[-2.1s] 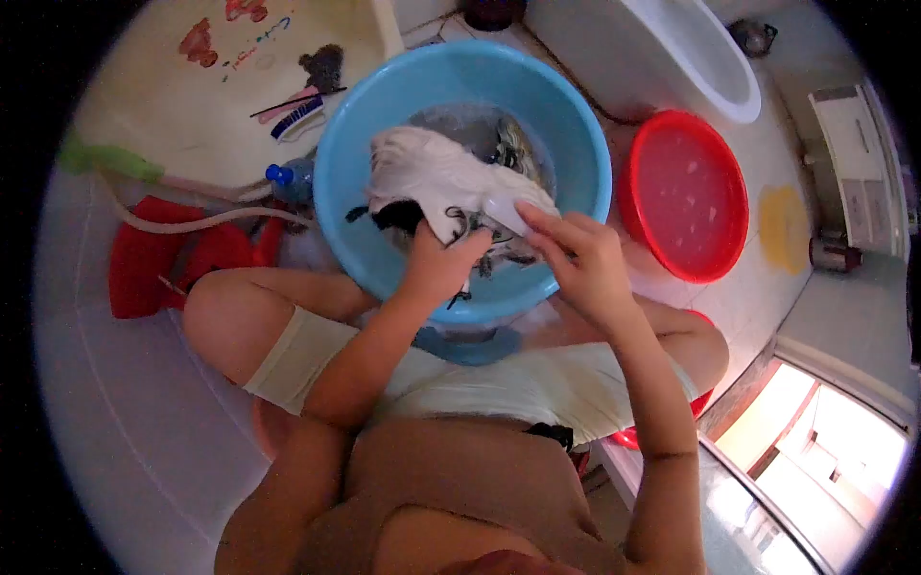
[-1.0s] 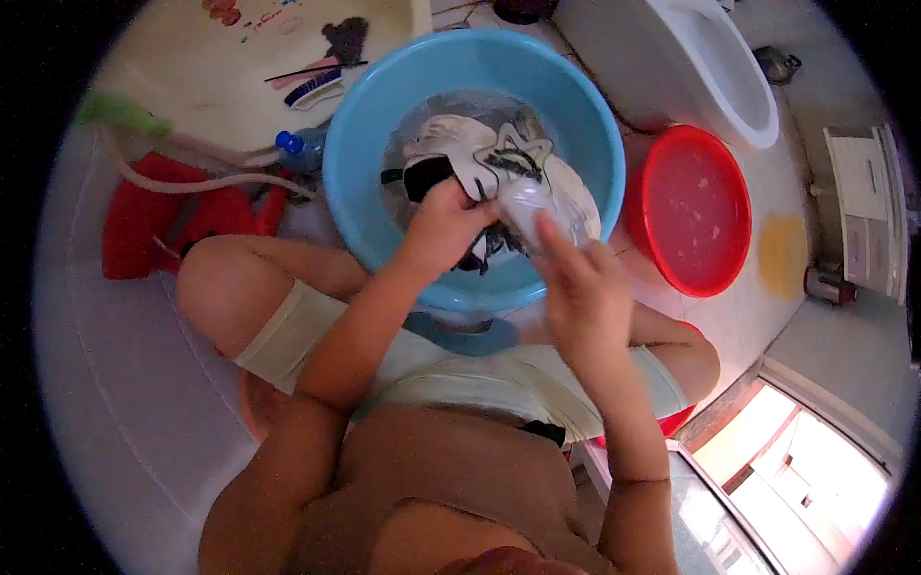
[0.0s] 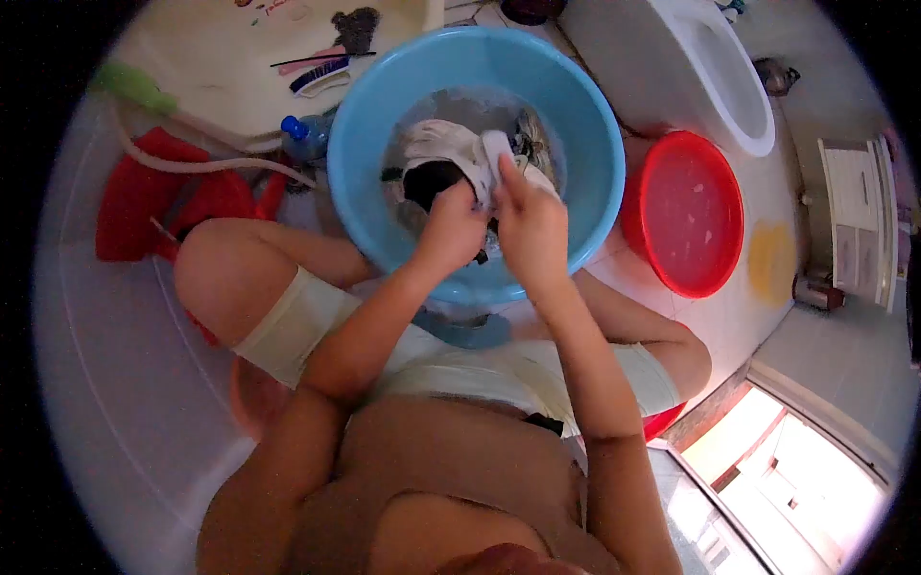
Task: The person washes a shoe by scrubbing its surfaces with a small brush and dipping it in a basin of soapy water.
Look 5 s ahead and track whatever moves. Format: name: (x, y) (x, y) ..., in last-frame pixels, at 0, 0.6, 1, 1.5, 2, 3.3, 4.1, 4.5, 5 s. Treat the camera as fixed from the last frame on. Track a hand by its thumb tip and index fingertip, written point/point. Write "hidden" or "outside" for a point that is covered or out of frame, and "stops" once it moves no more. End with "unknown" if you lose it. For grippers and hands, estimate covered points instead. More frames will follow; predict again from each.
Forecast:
white and black sneaker: (463, 172) (466, 173) (464, 176) (457, 177) (483, 211) (487, 214) (478, 189) (488, 203) (500, 226)
small white scrubbing brush: (498, 155) (497, 166) (508, 161) (488, 155) (498, 134) (503, 152) (507, 162) (503, 163) (508, 156)
left hand: (483, 206)/(489, 179) (487, 208)/(495, 181) (476, 204)/(483, 185) (478, 209)/(485, 194) (473, 206)/(478, 191) (487, 213)/(488, 195) (480, 207)/(480, 195) (484, 208)/(482, 187) (498, 214)/(494, 205)
right hand: (502, 197)/(505, 169) (500, 200)/(503, 175) (513, 202)/(517, 167) (495, 195)/(500, 163) (501, 162)/(506, 138) (507, 184)/(514, 161) (505, 187)/(512, 159) (505, 189)/(508, 161) (511, 177)/(518, 155)

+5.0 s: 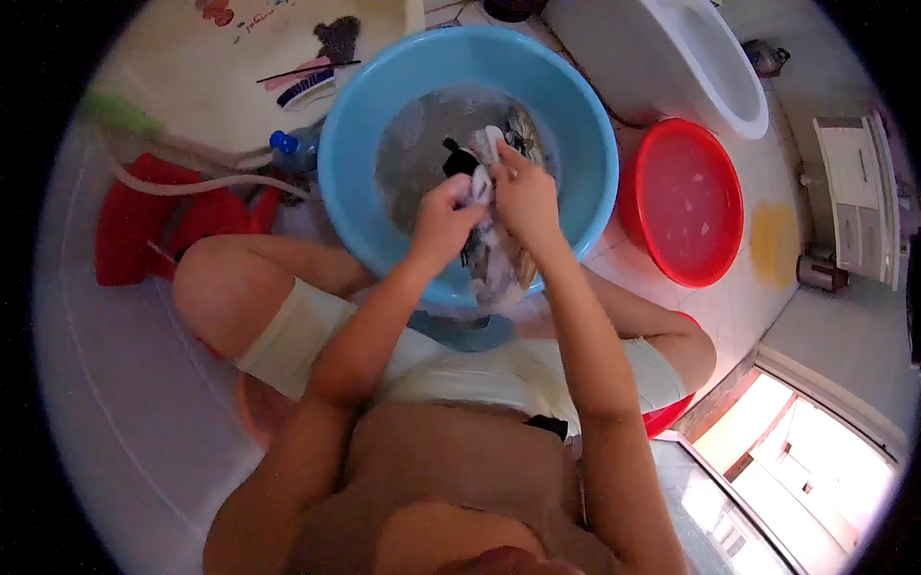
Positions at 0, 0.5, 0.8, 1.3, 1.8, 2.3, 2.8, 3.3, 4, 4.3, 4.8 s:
white and black sneaker: (491, 218) (485, 217) (478, 198) (477, 190) (481, 204) (471, 212) (473, 221) (480, 232) (473, 230) (473, 231) (469, 207)
small white scrubbing brush: (494, 147) (482, 151) (452, 160) (451, 161) (537, 161) (491, 136) (479, 130) (476, 113) (475, 132) (476, 145) (482, 156)
left hand: (487, 206)/(483, 197) (492, 209)/(487, 186) (475, 207)/(469, 186) (472, 207)/(467, 188) (483, 190)/(468, 157) (476, 200)/(470, 171) (491, 210)/(482, 195) (485, 214)/(481, 192) (484, 219)/(477, 178) (479, 221)/(482, 185) (476, 224)/(480, 194)
right hand: (498, 167)/(504, 146) (493, 179)/(496, 156) (472, 187)/(472, 159) (468, 205)/(469, 172) (541, 183)/(548, 162) (496, 169)/(498, 141) (482, 167)/(490, 141) (483, 136)/(485, 111) (483, 161)/(485, 128) (483, 180)/(483, 147) (497, 189)/(490, 159)

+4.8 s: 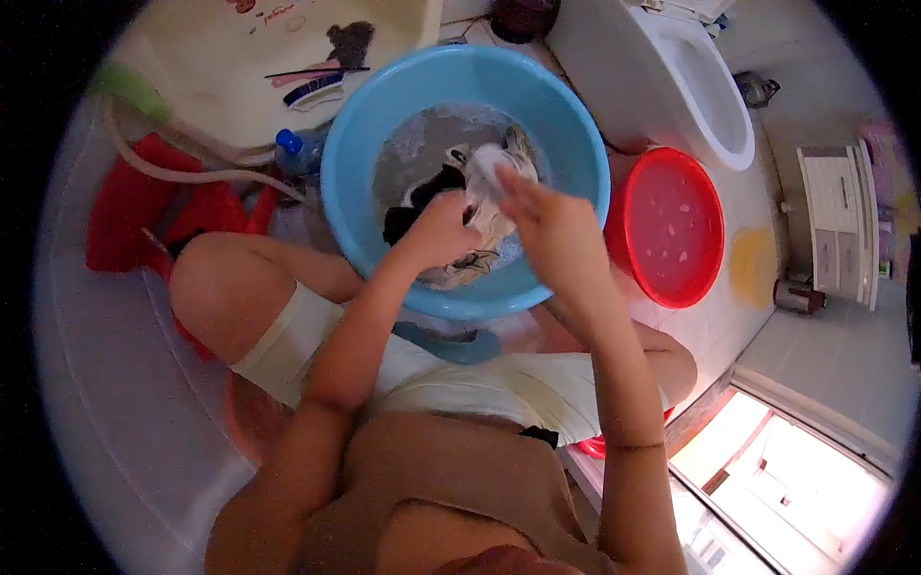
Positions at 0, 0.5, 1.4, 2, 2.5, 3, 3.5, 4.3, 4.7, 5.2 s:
white and black sneaker: (472, 218) (484, 232) (472, 199) (496, 218) (503, 218) (492, 210) (488, 206) (490, 210) (507, 220) (496, 208)
small white scrubbing brush: (497, 170) (512, 136) (507, 161) (569, 159) (562, 174) (498, 200) (492, 157) (499, 175) (583, 162) (497, 178)
left hand: (478, 235)/(483, 208) (486, 242)/(493, 215) (503, 237)/(496, 215) (480, 225)/(486, 220) (506, 229)/(518, 208) (489, 204)/(493, 186) (494, 206)/(493, 188) (493, 218)/(494, 206) (484, 187)/(507, 187) (509, 227)/(509, 214)
right hand: (508, 201)/(503, 173) (514, 174)/(518, 139) (521, 191)/(523, 169) (565, 185)/(579, 160) (559, 218)/(570, 178) (511, 236)/(507, 203) (504, 201)/(502, 167) (509, 218)/(510, 180) (579, 188)/(594, 164) (515, 215)/(515, 181)

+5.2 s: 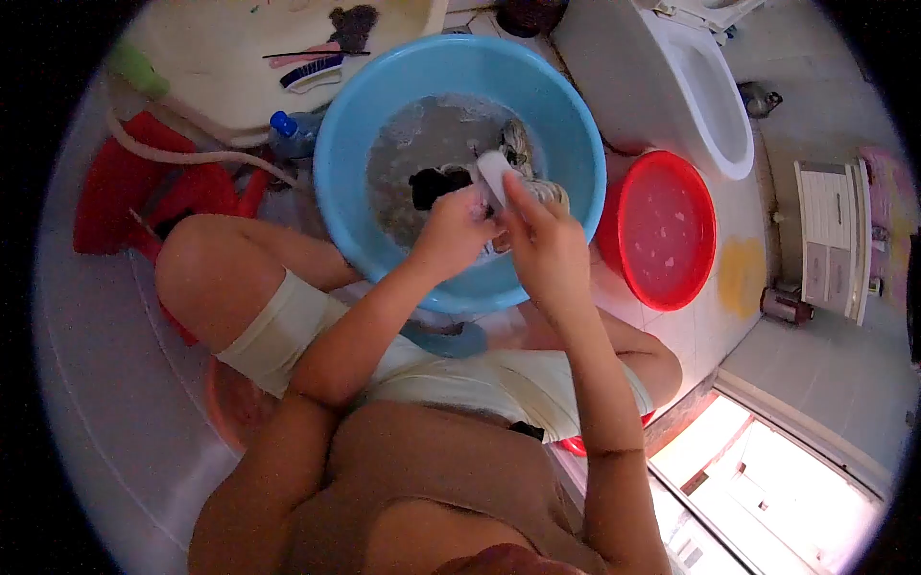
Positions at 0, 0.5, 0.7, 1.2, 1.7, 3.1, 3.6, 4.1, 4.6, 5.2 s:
white and black sneaker: (492, 204) (479, 190) (483, 198) (492, 196) (503, 224) (506, 206) (513, 183) (474, 165) (480, 167) (485, 170)
small white scrubbing brush: (497, 175) (502, 180) (512, 166) (528, 149) (551, 208) (533, 307) (552, 205) (501, 199) (497, 179) (486, 200)
left hand: (505, 225)/(506, 211) (485, 207)/(480, 197) (489, 215)/(487, 203) (503, 220)/(505, 208) (497, 199)/(508, 203) (487, 237)/(491, 228) (507, 240)/(504, 213) (479, 216)/(490, 186) (482, 216)/(486, 198) (483, 222)/(488, 200)
right hand: (513, 214)/(515, 180) (510, 212)/(511, 180) (514, 203)/(521, 172) (545, 171)/(544, 155) (555, 237)/(558, 211) (546, 230)/(514, 245) (543, 222)/(547, 201) (500, 219)/(507, 187) (497, 211)/(501, 182) (497, 222)/(503, 191)

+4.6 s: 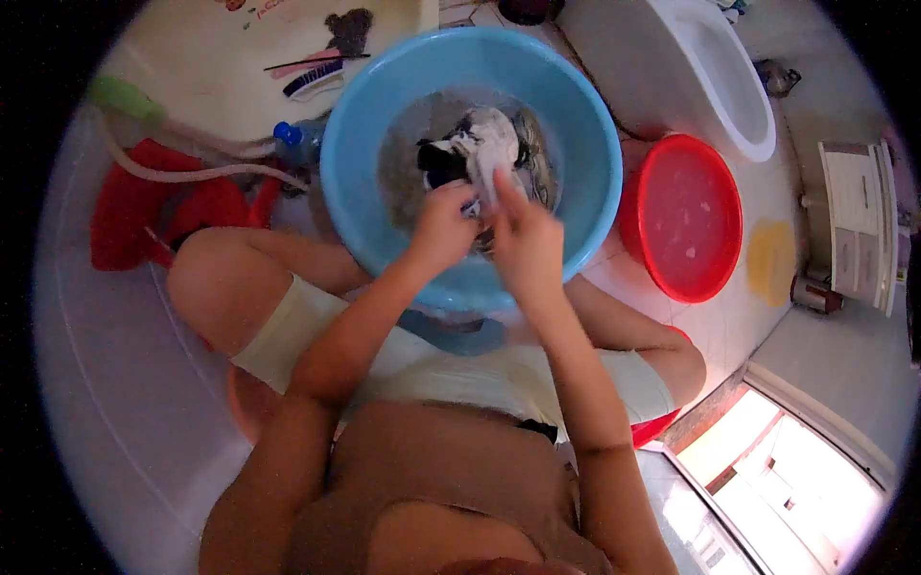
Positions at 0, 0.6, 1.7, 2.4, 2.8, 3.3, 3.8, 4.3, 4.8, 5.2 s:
white and black sneaker: (478, 161) (482, 164) (466, 161) (482, 169) (477, 165) (476, 164) (475, 170) (472, 167) (490, 179) (503, 186)
small white scrubbing brush: (492, 172) (482, 195) (486, 160) (506, 215) (488, 176) (485, 196) (491, 181) (498, 182) (513, 191) (541, 215)
left hand: (484, 212)/(487, 192) (485, 219)/(489, 194) (493, 233)/(495, 183) (480, 248)/(495, 183) (477, 241)/(488, 197) (470, 242)/(482, 195) (470, 241)/(480, 197) (469, 241)/(484, 188) (478, 257)/(493, 190) (494, 221)/(498, 179)
right hand: (495, 206)/(497, 176) (496, 218)/(500, 185) (489, 202)/(501, 157) (515, 244)/(524, 203) (496, 206)/(503, 181) (488, 228)/(493, 204) (498, 212)/(504, 183) (504, 210)/(507, 184) (518, 218)/(523, 183) (534, 234)/(523, 219)

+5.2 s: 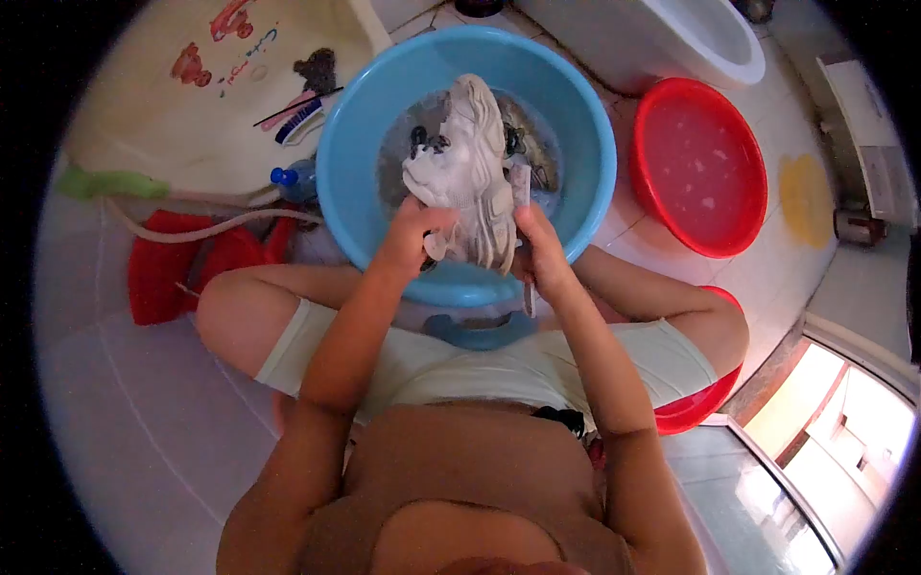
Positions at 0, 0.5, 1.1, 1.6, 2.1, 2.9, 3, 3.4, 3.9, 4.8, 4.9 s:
white and black sneaker: (466, 175) (445, 164) (413, 166) (403, 173) (404, 177) (405, 172) (405, 174) (407, 177) (404, 181) (425, 191) (425, 189)
small white scrubbing brush: (520, 194) (529, 185) (427, 177) (419, 190) (417, 219) (407, 167) (410, 197) (409, 191) (412, 217) (444, 185) (425, 218)
left hand: (455, 212)/(458, 170) (442, 201)/(439, 162) (422, 197)/(416, 174) (410, 209)/(404, 186) (408, 209)/(402, 188) (411, 215)/(408, 181) (408, 212)/(406, 176) (407, 215)/(408, 181) (402, 215)/(400, 178) (410, 221)/(415, 182) (410, 221)/(414, 184)
right hand: (509, 216)/(508, 204) (516, 206)/(542, 168) (434, 206)/(429, 177) (429, 226)/(425, 202) (424, 234)/(422, 210) (417, 204)/(419, 175) (422, 216)/(421, 188) (428, 224)/(424, 198) (429, 237)/(423, 213) (455, 225)/(447, 197) (446, 232)/(440, 203)

